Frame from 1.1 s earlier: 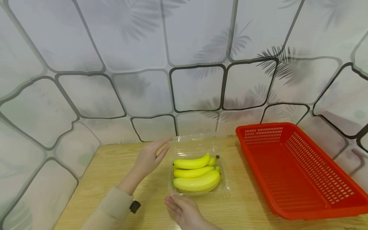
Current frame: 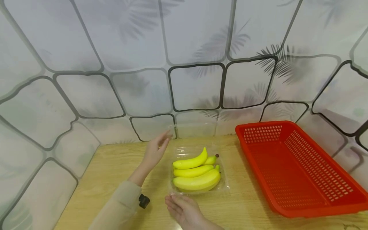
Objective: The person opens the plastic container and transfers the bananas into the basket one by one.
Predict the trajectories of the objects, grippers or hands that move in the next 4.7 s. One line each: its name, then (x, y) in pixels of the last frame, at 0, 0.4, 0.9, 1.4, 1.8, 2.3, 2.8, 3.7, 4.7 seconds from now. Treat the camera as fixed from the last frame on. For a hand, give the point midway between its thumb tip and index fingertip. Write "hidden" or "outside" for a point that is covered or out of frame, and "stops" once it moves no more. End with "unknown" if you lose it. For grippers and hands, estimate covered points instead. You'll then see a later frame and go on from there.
left hand: (170, 134) (170, 138) (169, 145) (169, 152) (170, 158) (171, 166) (173, 168) (171, 172) (171, 172)
right hand: (169, 195) (169, 195) (169, 195) (169, 195) (169, 195) (171, 197) (171, 199) (177, 187) (194, 170)

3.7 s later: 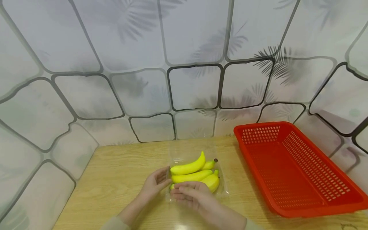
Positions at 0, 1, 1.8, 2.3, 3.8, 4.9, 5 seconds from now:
large yellow banana: (200, 185) (200, 185) (200, 185) (200, 185) (192, 186) stops
right hand: (175, 188) (192, 170) (203, 169) (205, 172) (203, 186) stops

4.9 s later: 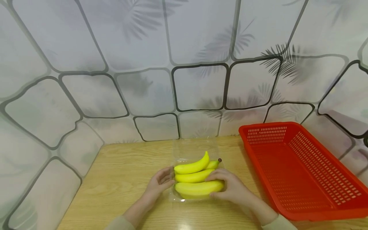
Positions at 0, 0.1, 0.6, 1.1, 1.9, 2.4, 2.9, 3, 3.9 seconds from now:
large yellow banana: (200, 188) (200, 188) (201, 183) (202, 180) (211, 172) (233, 156) (255, 144) (259, 144) (281, 145)
right hand: (206, 187) (206, 187) (207, 182) (209, 180) (221, 173) (242, 159) (262, 146) (266, 144) (286, 143)

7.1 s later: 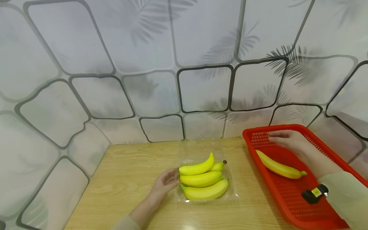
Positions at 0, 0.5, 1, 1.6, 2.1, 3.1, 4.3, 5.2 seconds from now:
right hand: (269, 136) (258, 134) (246, 136) (233, 143) (223, 145) (209, 148) (212, 152) (211, 155)

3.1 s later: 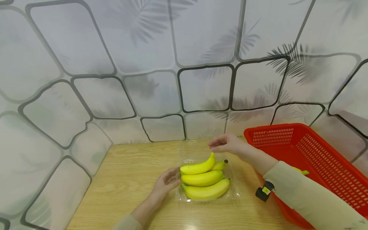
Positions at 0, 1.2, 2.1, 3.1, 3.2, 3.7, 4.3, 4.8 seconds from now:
small curved yellow banana: (200, 168) (200, 168) (201, 168) (201, 168) (201, 167) (202, 166) (208, 158) (220, 150)
right hand: (210, 147) (213, 151) (213, 154) (212, 152) (212, 151) (212, 148) (218, 140) (230, 134)

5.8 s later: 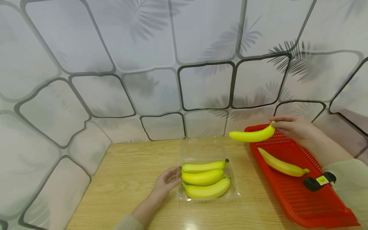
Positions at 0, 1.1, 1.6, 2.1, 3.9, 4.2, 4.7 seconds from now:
small curved yellow banana: (254, 136) hidden hidden (281, 152) (275, 149) stops

